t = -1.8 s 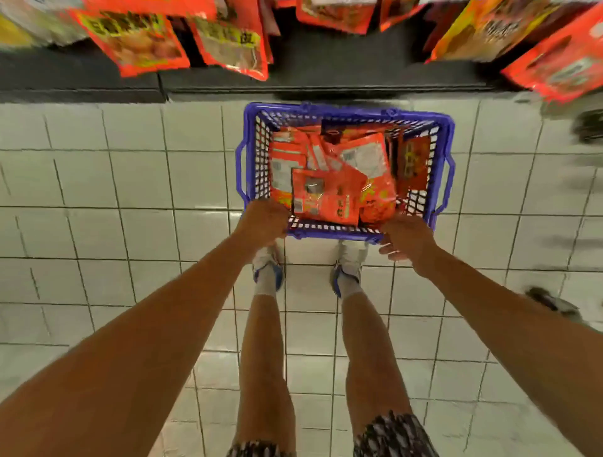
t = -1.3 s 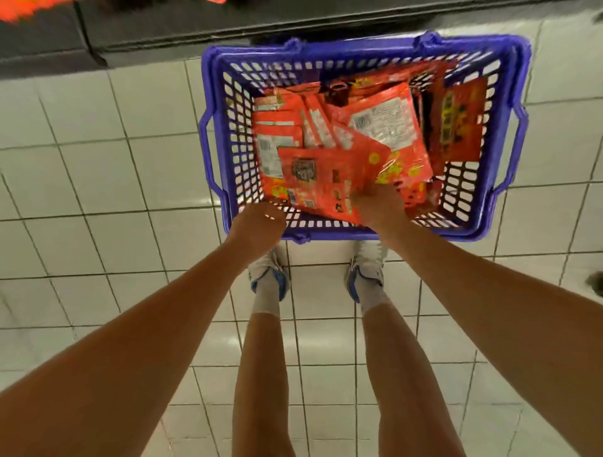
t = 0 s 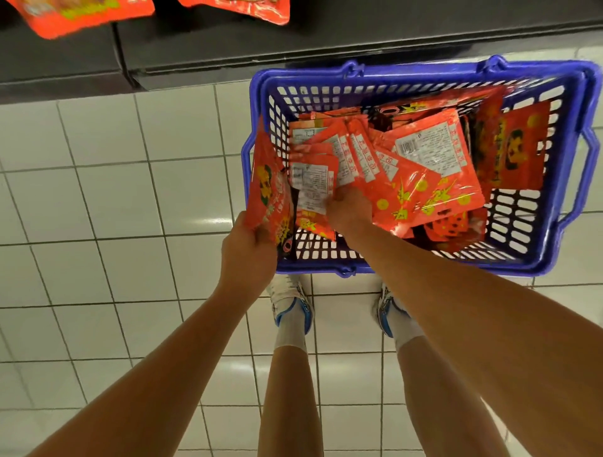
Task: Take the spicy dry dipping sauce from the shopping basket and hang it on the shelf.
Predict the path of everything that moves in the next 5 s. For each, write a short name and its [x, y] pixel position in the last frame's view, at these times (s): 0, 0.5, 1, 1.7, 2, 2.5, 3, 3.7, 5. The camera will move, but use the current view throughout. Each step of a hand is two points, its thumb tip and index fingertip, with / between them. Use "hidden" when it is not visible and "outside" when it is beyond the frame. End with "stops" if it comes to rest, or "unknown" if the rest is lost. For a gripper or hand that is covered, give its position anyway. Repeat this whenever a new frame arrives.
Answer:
red and black spicy dry dipping sauce packet: [269, 193] [301, 188] [331, 184] [335, 188] [318, 165] outside hidden hidden hidden
red and black spicy dry dipping sauce packet: [443, 100] [443, 100] [443, 100] [456, 102] [489, 142] hidden hidden hidden hidden
left hand: [261, 221]/[264, 218] [293, 216]/[298, 210] [320, 217]/[323, 221] [322, 220]/[328, 222] [323, 183]/[327, 187] [519, 60]/[516, 50] unknown
right hand: [329, 197]/[327, 199] [470, 177]/[481, 186] [490, 173]/[511, 167] [454, 106]/[456, 104] [511, 144]/[506, 125] unknown

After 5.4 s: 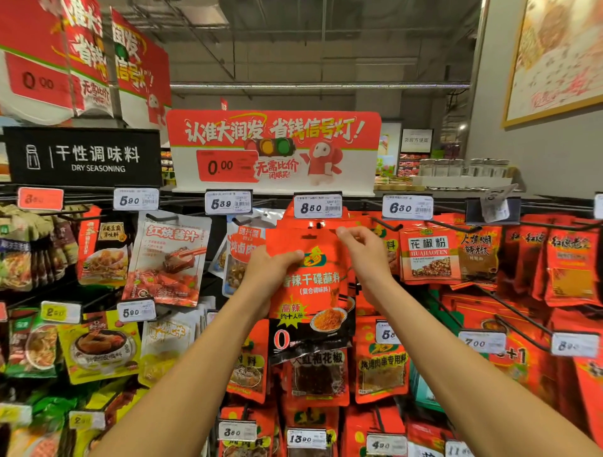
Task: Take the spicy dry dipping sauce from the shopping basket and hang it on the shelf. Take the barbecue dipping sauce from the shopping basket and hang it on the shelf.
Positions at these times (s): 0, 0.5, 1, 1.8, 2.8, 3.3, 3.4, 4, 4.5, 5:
red and black spicy dry dipping sauce packet: [309, 292] [317, 277] [316, 263] [318, 262] [316, 253] [322, 259] [322, 260] [328, 266] stops
left hand: [302, 249]/[298, 248] [302, 222]/[304, 230] [316, 272]/[278, 241] [318, 269]/[278, 243] [307, 266]/[275, 235] [320, 267]/[281, 238] [317, 275]/[281, 239] [306, 319]/[317, 327] outside outside
right hand: [339, 227]/[340, 241] [342, 215]/[352, 236] [321, 272]/[358, 252] [323, 266]/[357, 250] [318, 269]/[336, 255] [326, 264]/[356, 253] [327, 264]/[349, 255] [391, 333]/[387, 340] outside outside

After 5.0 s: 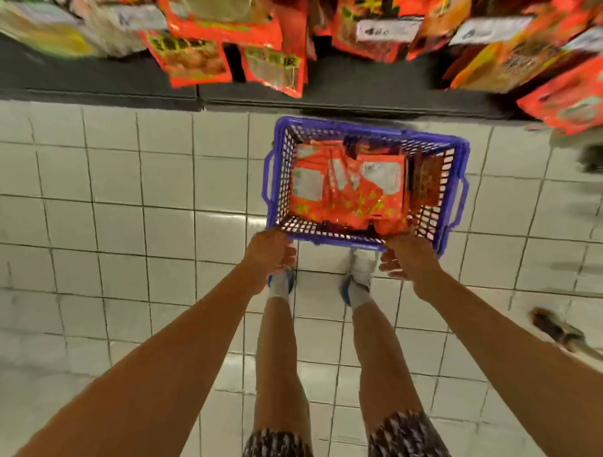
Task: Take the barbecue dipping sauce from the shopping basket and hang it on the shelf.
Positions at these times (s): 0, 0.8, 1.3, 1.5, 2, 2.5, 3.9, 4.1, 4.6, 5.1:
orange barbecue dipping sauce packet: [358, 198] [354, 199] [346, 201] [342, 197] [329, 205] [334, 183] hidden hidden hidden hidden
orange barbecue dipping sauce packet: hidden [413, 178] [417, 171] [413, 175] [414, 175] [394, 200] hidden hidden hidden hidden
left hand: [286, 238]/[292, 240] [322, 228]/[322, 210] [331, 212]/[334, 218] [332, 207]/[333, 212] [323, 202]/[327, 206] [334, 183]/[336, 183] unknown
right hand: [389, 245]/[385, 250] [358, 202]/[355, 200] [405, 184]/[422, 179] [416, 184]/[409, 191] [412, 188]/[411, 194] [424, 190]/[408, 177] unknown

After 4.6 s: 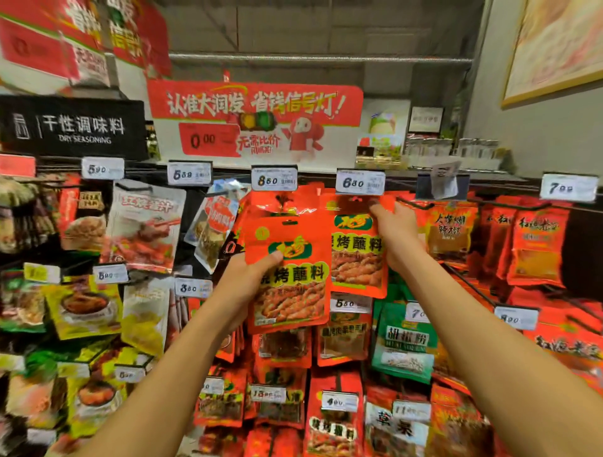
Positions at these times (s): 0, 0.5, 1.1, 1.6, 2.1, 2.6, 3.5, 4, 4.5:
orange barbecue dipping sauce packet: [289, 273] [319, 265] [359, 246] [355, 250] [356, 240] [357, 234] stops
orange barbecue dipping sauce packet: [357, 245] [369, 249] hidden hidden hidden hidden hidden hidden hidden
left hand: [280, 256]/[284, 256] [309, 239]/[313, 238] [346, 203]/[345, 214] [344, 204]/[329, 217] [342, 244]/[324, 219] [328, 254]/[336, 251] outside unknown
right hand: [369, 202]/[365, 208] [369, 204]/[367, 213] [382, 205]/[386, 210] [371, 223]/[375, 223] [369, 228]/[371, 233] [402, 248]/[394, 253] outside outside outside

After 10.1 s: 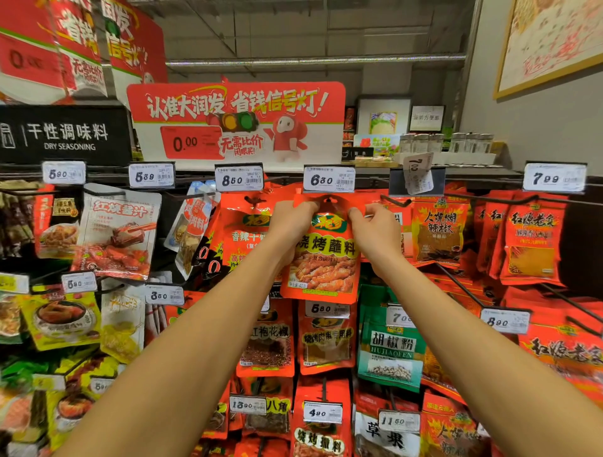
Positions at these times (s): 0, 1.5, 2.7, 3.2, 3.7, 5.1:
left hand: [318, 206]/[321, 212] [301, 254]/[300, 245] outside outside outside outside
right hand: [352, 207]/[352, 220] [382, 242]/[377, 245] outside unknown

